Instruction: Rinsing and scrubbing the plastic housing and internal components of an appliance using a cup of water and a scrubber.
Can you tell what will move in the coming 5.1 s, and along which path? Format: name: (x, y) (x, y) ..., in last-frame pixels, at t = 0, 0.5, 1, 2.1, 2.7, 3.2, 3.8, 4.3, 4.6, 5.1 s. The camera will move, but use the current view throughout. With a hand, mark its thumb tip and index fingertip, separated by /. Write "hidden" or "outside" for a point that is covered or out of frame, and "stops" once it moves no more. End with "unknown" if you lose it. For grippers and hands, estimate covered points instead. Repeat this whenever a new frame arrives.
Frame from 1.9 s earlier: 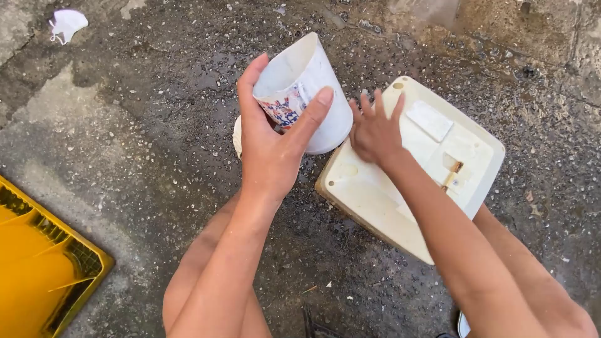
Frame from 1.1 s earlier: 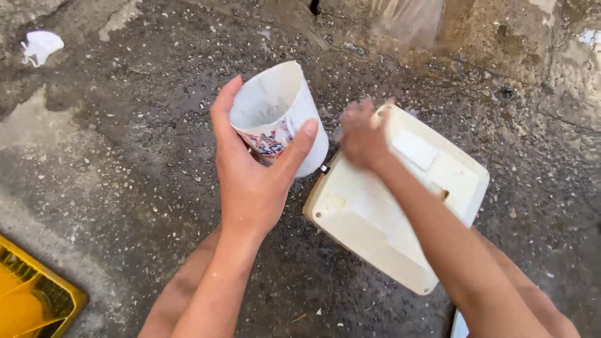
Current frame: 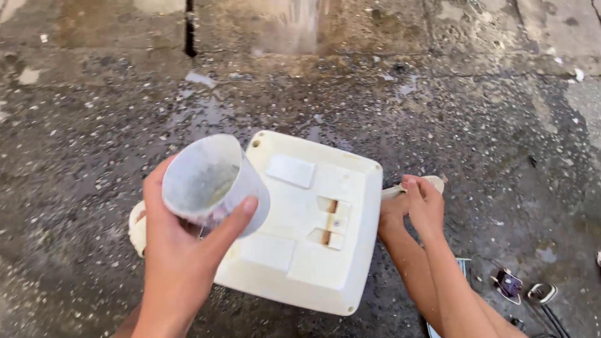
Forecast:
white plastic cup with printed label: (216, 186) (221, 187) (226, 187) (272, 205) (264, 199) (341, 224) outside outside outside outside
right hand: (410, 180)/(401, 177) (350, 155)/(342, 140) (421, 177)/(405, 167) (360, 192)/(371, 175) (347, 244)/(367, 220) (409, 284)/(401, 265) outside outside outside outside

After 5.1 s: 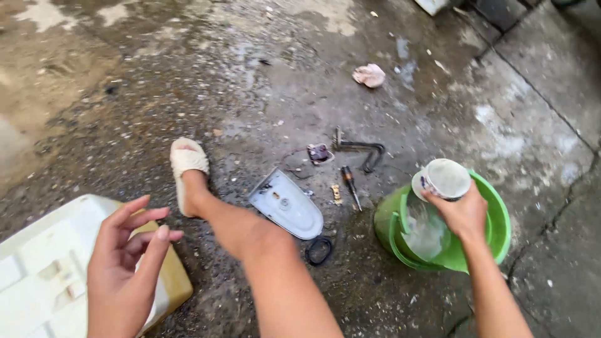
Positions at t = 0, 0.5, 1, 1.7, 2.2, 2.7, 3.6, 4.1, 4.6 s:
white plastic cup with printed label: (442, 181) (155, 245) (71, 255) (108, 233) (28, 288) outside (10, 321) (5, 322) (1, 324)
left hand: (162, 233)/(144, 204) (26, 311)/outside (90, 284)/(75, 261) (99, 245)/(84, 225) (60, 311)/(3, 283) (18, 315)/outside (40, 314)/outside stops
right hand: (422, 195)/(450, 179) (166, 268)/(152, 219) (87, 279)/(68, 230) (116, 258)/(104, 209) (26, 327)/(30, 259) (32, 259)/(38, 230) (7, 263)/(22, 224) (13, 272)/(19, 232) (15, 281)/(15, 243)

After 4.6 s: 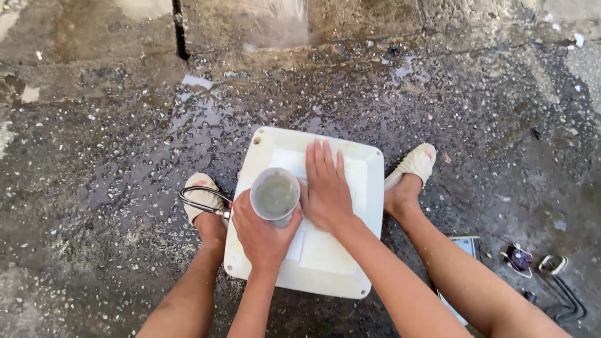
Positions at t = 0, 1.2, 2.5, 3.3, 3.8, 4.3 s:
steel wool scrubber: hidden hidden hidden (340, 165) (332, 167) (330, 155)
right hand: (297, 170)/(313, 140) (295, 164)/(316, 135) (292, 169)/(305, 136) (339, 175)/(342, 147) (322, 166)/(323, 166) (322, 154)/(323, 155)

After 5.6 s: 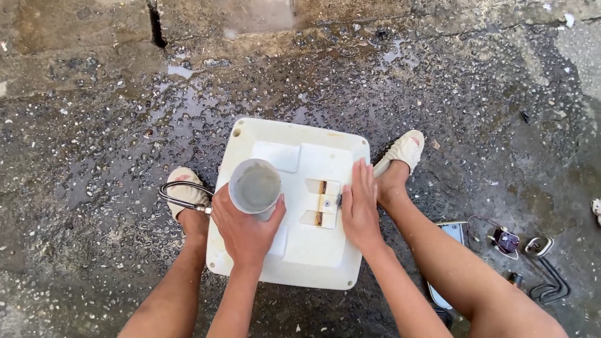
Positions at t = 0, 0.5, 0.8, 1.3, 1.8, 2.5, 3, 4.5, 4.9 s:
white plastic cup with printed label: (254, 188) (255, 185) (255, 184) (251, 183) (252, 184) (253, 181) (257, 174) (266, 190) (262, 190)
steel wool scrubber: (340, 200) (336, 212) (334, 221) (335, 181) (325, 264) (325, 230) (338, 223) hidden hidden
right hand: (349, 183)/(356, 160) (346, 196)/(352, 170) (345, 206)/(349, 179) (347, 182)/(355, 155) (339, 236)/(346, 207) (330, 213)/(348, 186) (343, 221)/(361, 198) (325, 185)/(330, 154) (328, 166)/(334, 140)

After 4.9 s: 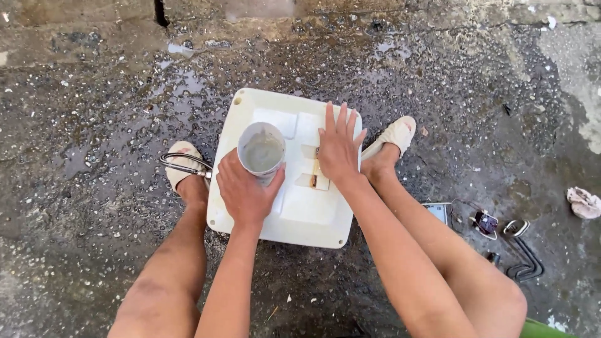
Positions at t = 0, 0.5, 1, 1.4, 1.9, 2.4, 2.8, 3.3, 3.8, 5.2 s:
white plastic cup with printed label: (262, 151) (265, 147) (264, 149) (265, 150) (241, 148) (233, 147) (215, 147) (136, 178) (167, 149) (122, 163)
left hand: (282, 165)/(244, 146) (283, 164)/(244, 146) (283, 167)/(244, 147) (284, 167)/(245, 147) (266, 157)/(222, 147) (258, 155)/(209, 148) (243, 152)/(191, 153) (170, 168)/(123, 190) (193, 149)/(145, 167) (168, 181)/(91, 172)
right hand: (325, 132)/(331, 109) (323, 149)/(330, 126) (327, 157)/(336, 135) (314, 161)/(324, 138) (278, 133)/(296, 106) (266, 148)/(275, 119) (251, 149)/(256, 120) (221, 103)/(231, 87) (220, 118)/(221, 108) (201, 219)/(187, 191)

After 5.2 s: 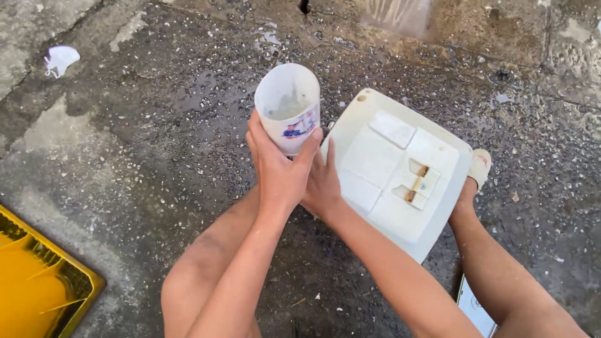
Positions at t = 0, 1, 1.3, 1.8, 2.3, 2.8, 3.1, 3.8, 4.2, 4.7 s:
white plastic cup with printed label: (288, 108) (290, 78) (284, 80) (289, 67) (288, 64) (284, 61) (292, 65) (285, 64) (285, 60) (281, 61)
left hand: (317, 136)/(259, 106) (311, 114)/(258, 75) (304, 111)/(253, 74) (314, 105)/(254, 65) (312, 100)/(255, 61) (310, 97)/(250, 58) (317, 101)/(256, 62) (309, 94)/(252, 56) (307, 90)/(250, 53) (305, 91)/(247, 53)
right hand: (292, 184)/(289, 156) (297, 201)/(286, 187) (303, 206)/(293, 181) (320, 199)/(318, 174) (297, 195)/(293, 183) (339, 210)/(338, 180) (311, 196)/(309, 169) (319, 192)/(320, 187) (323, 190)/(326, 176) (316, 183)/(310, 157)

